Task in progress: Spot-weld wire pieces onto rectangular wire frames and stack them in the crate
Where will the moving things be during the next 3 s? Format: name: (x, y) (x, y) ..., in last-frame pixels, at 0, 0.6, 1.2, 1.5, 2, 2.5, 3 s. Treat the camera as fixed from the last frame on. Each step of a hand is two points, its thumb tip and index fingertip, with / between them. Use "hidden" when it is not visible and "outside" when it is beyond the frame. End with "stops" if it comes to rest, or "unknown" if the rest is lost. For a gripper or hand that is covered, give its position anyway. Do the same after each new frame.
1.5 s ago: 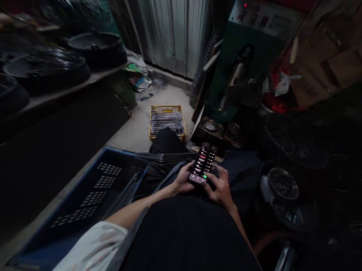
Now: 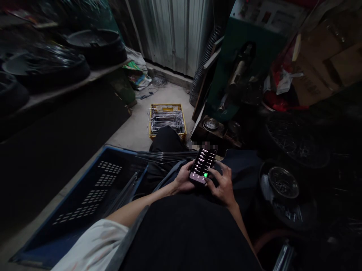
right hand: (207, 178)/(208, 169) (202, 180)/(202, 169) (217, 175)/(218, 166) (238, 169)/(239, 164) (245, 169)/(242, 169) stops

